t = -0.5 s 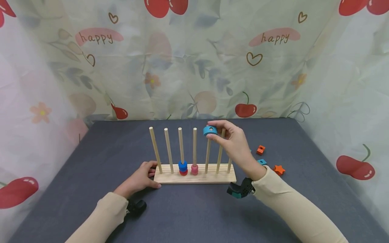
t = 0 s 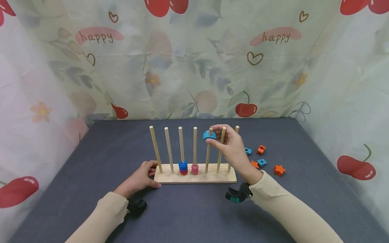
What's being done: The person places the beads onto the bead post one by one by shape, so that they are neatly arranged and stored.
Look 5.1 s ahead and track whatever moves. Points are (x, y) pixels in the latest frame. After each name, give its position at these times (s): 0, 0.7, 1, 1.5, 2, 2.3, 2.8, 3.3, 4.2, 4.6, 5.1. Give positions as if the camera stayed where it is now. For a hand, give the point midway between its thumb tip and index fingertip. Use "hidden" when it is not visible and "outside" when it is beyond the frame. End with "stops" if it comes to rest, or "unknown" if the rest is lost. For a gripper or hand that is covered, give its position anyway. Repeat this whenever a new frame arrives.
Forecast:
light blue semicircle bead: (210, 136) (208, 155) (207, 161) (207, 167) (206, 168) stops
right hand: (209, 134) (207, 152) (206, 159) (206, 165) (206, 165) (207, 165) (207, 165) (207, 166) (207, 166) (207, 162) (216, 158)

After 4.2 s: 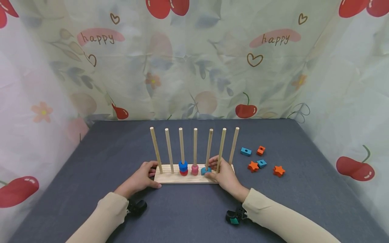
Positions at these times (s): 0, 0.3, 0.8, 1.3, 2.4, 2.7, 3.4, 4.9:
light blue semicircle bead: (261, 163) (261, 163) (261, 163) (261, 163) (261, 163) (261, 163) (261, 163) (244, 134)
right hand: (207, 167) (207, 162) (216, 158) (231, 162) (257, 157) (256, 161) (256, 162) (240, 132)

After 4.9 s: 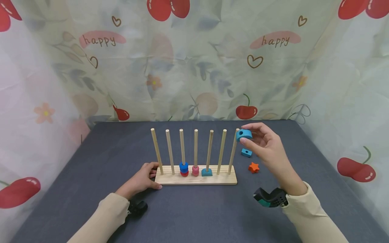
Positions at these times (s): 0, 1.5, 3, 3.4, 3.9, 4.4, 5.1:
light blue semicircle bead: (244, 135) (214, 128) (209, 153) (208, 164) (207, 169) stops
right hand: (241, 133) (212, 128) (209, 151) (208, 162) (207, 167) (207, 168) (211, 166)

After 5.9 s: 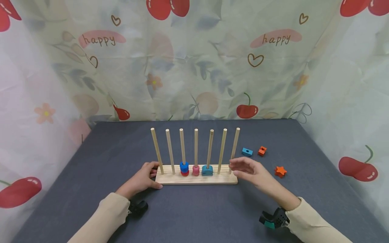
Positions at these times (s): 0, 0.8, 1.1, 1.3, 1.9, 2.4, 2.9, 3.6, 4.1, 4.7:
light blue semicircle bead: (247, 152) (247, 152) (247, 151) (246, 150) (244, 147) (242, 124) (245, 115) (223, 123) (216, 125) (213, 128)
right hand: (230, 164) (241, 139) (240, 145) (240, 148) (240, 146) (238, 124) (243, 115) (224, 124) (215, 125) (213, 127)

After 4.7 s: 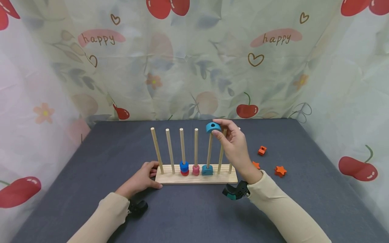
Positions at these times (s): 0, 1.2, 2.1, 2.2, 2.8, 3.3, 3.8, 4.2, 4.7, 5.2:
light blue semicircle bead: (213, 128) (211, 148) (208, 166) stops
right hand: (213, 127) (211, 147) (208, 164) (208, 164) (208, 164) (214, 168) (232, 171) (248, 158) (250, 160) (249, 164)

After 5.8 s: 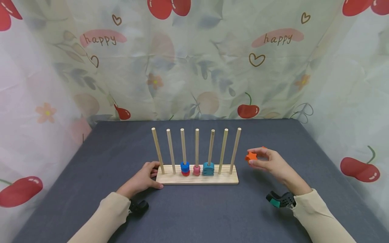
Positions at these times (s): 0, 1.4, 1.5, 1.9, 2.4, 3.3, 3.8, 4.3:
orange star bead: (251, 157) (241, 119) (238, 119) (229, 124) (226, 129) (223, 145) (221, 158) (219, 168)
right hand: (246, 154) (239, 120) (236, 119) (227, 124) (223, 127) (222, 144) (220, 158) (219, 168)

